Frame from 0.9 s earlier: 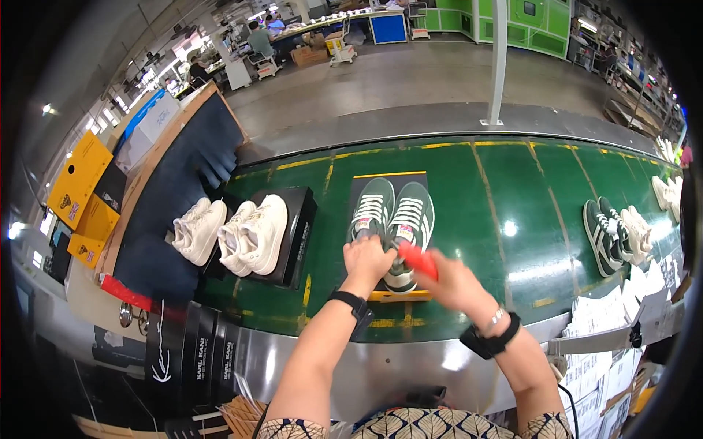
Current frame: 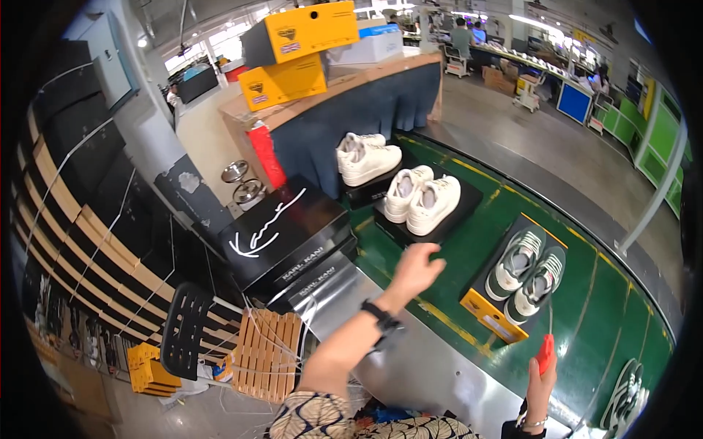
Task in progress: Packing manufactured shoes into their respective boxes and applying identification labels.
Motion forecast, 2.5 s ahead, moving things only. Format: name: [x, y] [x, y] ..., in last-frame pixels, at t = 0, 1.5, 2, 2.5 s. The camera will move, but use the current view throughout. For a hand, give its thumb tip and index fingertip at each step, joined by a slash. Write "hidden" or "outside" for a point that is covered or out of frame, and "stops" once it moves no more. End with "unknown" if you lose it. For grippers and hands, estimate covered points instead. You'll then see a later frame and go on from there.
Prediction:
red tagging gun: [546, 354] hidden hidden [508, 412]
yellow and black shoe box: [301, 33] [310, 31] [315, 31] [313, 2]
left hand: [440, 261]/[434, 247] [314, 17]/[308, 3] [304, 9]/[299, 2] outside
right hand: [534, 359]/[548, 342] [503, 410]/[511, 399] [508, 414]/[511, 405] [497, 419]/[508, 409]

